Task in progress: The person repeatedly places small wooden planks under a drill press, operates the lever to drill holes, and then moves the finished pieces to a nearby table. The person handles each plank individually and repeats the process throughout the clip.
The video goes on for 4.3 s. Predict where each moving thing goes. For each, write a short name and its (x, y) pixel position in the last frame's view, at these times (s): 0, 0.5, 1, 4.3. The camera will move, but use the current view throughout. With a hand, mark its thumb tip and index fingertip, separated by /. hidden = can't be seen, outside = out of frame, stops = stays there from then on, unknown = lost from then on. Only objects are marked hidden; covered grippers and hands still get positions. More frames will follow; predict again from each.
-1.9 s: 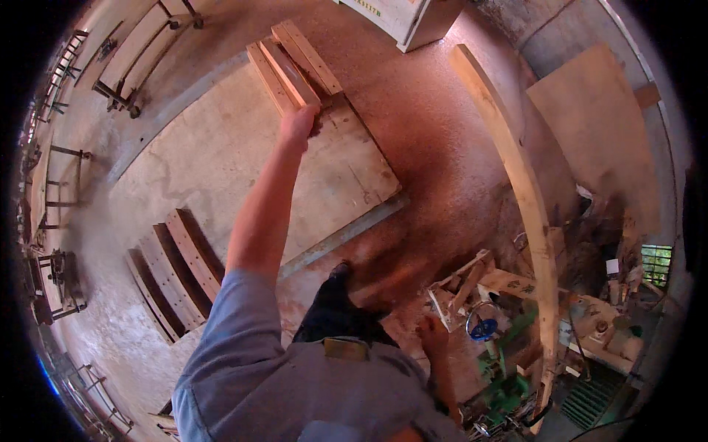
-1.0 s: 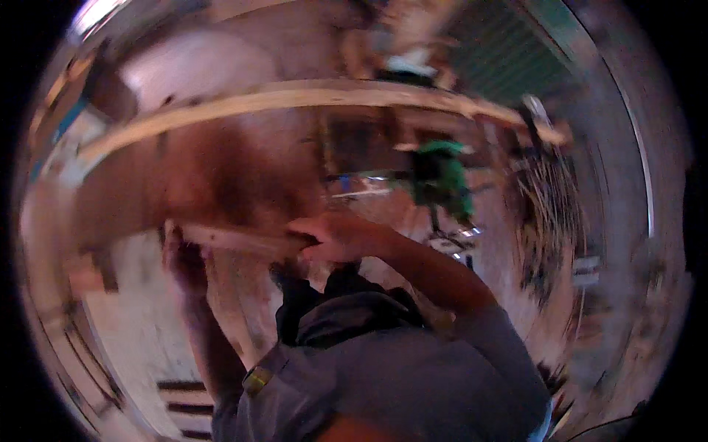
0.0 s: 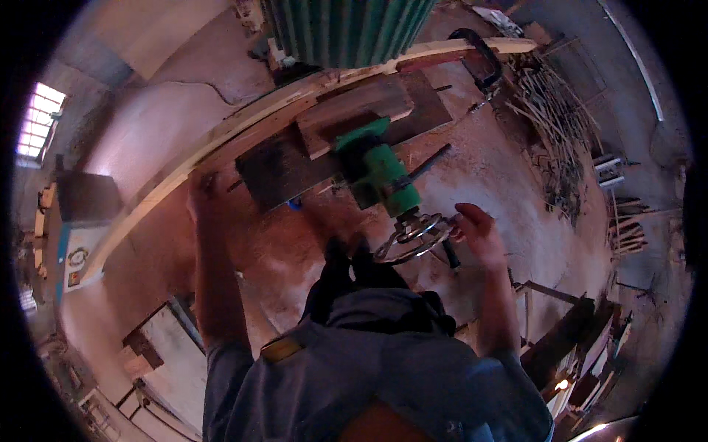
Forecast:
short curved wooden plank: (254, 133) (315, 98) (333, 93) (330, 97)
left hand: (198, 172)/(203, 167) (264, 124)/(267, 132) (274, 118)/(276, 128) (269, 139)/(265, 131)
right hand: (460, 216)/(456, 208) (456, 214)/(453, 205) (460, 180)/(454, 174) unknown

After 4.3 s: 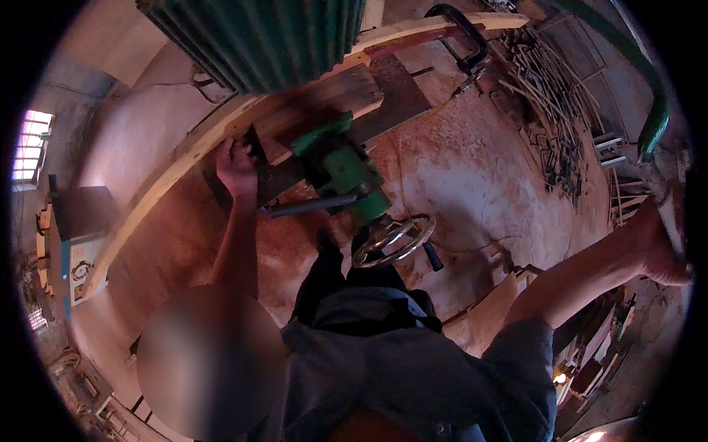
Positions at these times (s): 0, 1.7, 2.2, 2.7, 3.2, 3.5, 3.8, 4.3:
short curved wooden plank: (297, 94) (300, 83) (295, 92) (257, 116) (185, 232) (199, 291) (209, 320) (248, 405)
left hand: (237, 146)/(233, 138) (246, 122)/(250, 122) (236, 132)/(243, 138) (198, 160)/(206, 154) (134, 284)/(132, 268) (173, 326)/(170, 305) (220, 321)/(218, 313) (244, 408)/(249, 408)

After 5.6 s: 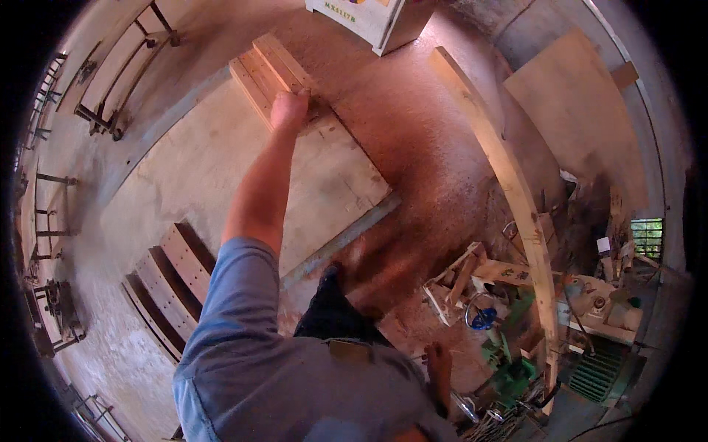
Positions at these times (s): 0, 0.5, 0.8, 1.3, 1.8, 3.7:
short curved wooden plank: (279, 75) (283, 77) (280, 81) (332, 213) (439, 329) (543, 341)
left hand: (310, 90)/(299, 104) (299, 89)/(296, 99) (291, 97)/(293, 101) (346, 241)/(349, 241) (361, 244)/(368, 227) (535, 310)/(529, 305)
right hand: (429, 348)/(430, 343) (430, 345)/(431, 340) (434, 334)/(436, 329) (367, 263)/(377, 238) (456, 355)/(461, 339) (506, 409)/(502, 402)

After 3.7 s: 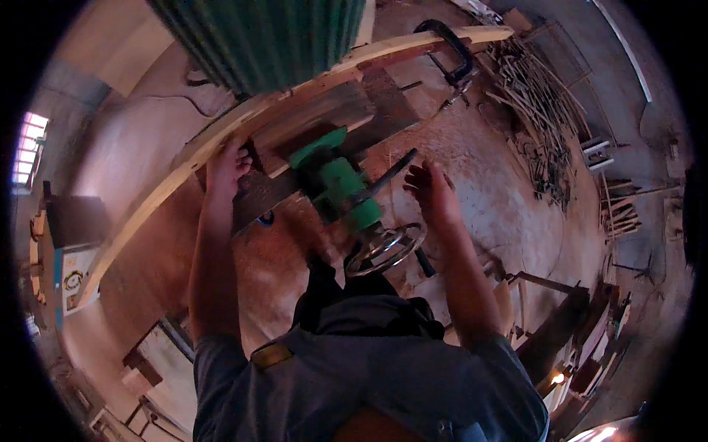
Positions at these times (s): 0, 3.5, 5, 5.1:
left hand: (237, 138)/(238, 142) (242, 160)/(236, 149) stops

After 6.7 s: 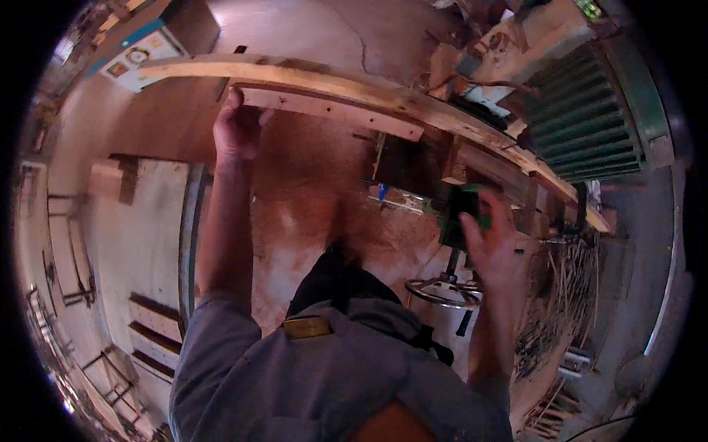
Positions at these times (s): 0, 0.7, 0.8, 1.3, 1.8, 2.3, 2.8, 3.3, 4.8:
short curved wooden plank: (330, 110) (256, 201) (249, 208) (200, 225) (167, 251) (170, 257) (173, 287) (175, 295) (167, 303)
left hand: (237, 89)/(252, 80) (206, 241)/(227, 214) (228, 258)/(241, 225) (166, 251)/(174, 225) (133, 271)/(137, 248) (139, 275)/(145, 261) (149, 288)/(154, 295) (149, 294)/(154, 301) (127, 151)/(127, 162)
right hand: (469, 217)/(484, 193) (328, 264)/(330, 250) (318, 266)/(320, 251) (247, 260)/(221, 244) (182, 265)/(160, 256) (174, 283)/(167, 262) (192, 274)/(187, 258) (234, 241)/(240, 229) (301, 253)/(309, 251)

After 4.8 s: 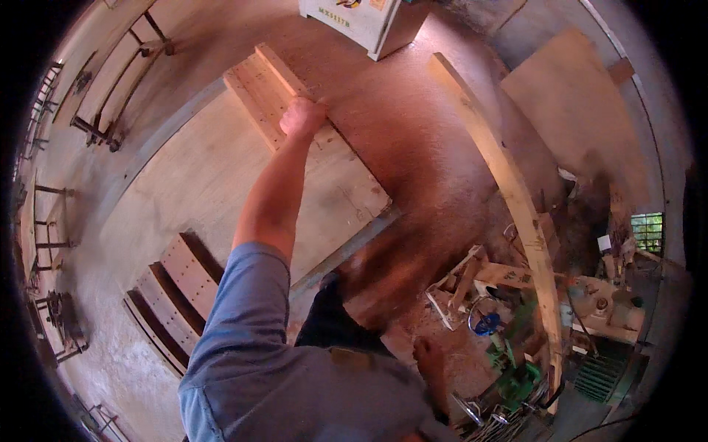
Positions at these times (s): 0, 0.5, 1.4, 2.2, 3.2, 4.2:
short curved wooden plank: (288, 76) (357, 155) (506, 389) (508, 290) (533, 309) (547, 338)
left hand: (323, 101)/(304, 105) (379, 231)/(379, 216) (492, 326)/(493, 313) (486, 238)/(490, 241) (513, 274)/(510, 272) (537, 316)/(531, 309)
right hand: (417, 343)/(418, 341) (413, 293)/(426, 272) (483, 407)/(490, 392) (493, 417)/(495, 411) (492, 407)/(493, 403) (533, 406)/(532, 399)

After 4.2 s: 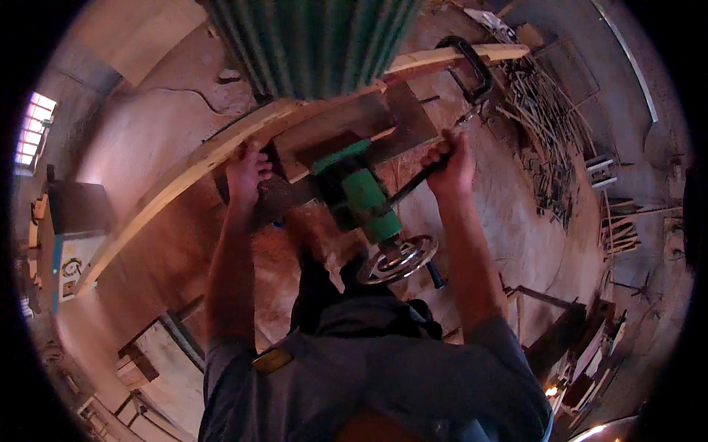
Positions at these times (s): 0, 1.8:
dark metal vise clamping lever: (416, 181) (330, 214)

